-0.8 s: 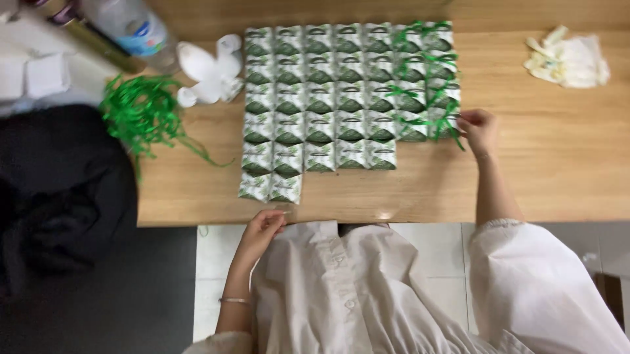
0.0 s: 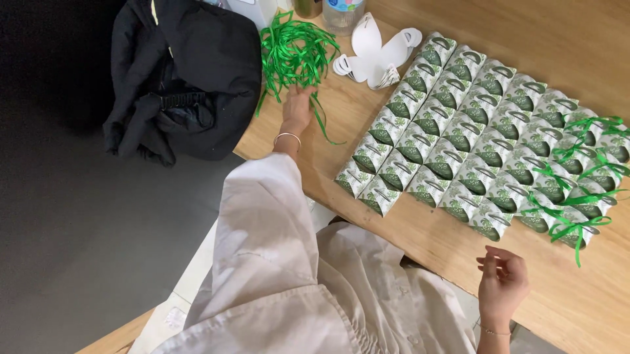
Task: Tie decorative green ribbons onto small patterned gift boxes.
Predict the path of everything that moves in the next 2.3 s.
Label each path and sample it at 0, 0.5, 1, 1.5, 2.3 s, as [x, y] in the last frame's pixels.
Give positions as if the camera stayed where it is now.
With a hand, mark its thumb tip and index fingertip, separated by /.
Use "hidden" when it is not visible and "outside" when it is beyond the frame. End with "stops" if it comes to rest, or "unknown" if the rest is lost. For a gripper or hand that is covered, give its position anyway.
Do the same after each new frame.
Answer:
green ribbon strand: hidden hidden [454, 254] [514, 282] [503, 310]
small green-and-white patterned gift box: [490, 220] [490, 220] [490, 220] [490, 220] [490, 241]
left hand: [309, 108]/[313, 90] [312, 72]/[308, 71] [454, 244]/[456, 237] [444, 251]/[439, 229] [482, 237]/[481, 235]
right hand: [490, 255]/[489, 253] [458, 253]/[454, 248] [424, 262]/[442, 220] [516, 287]/[506, 281] [513, 288]/[510, 284]

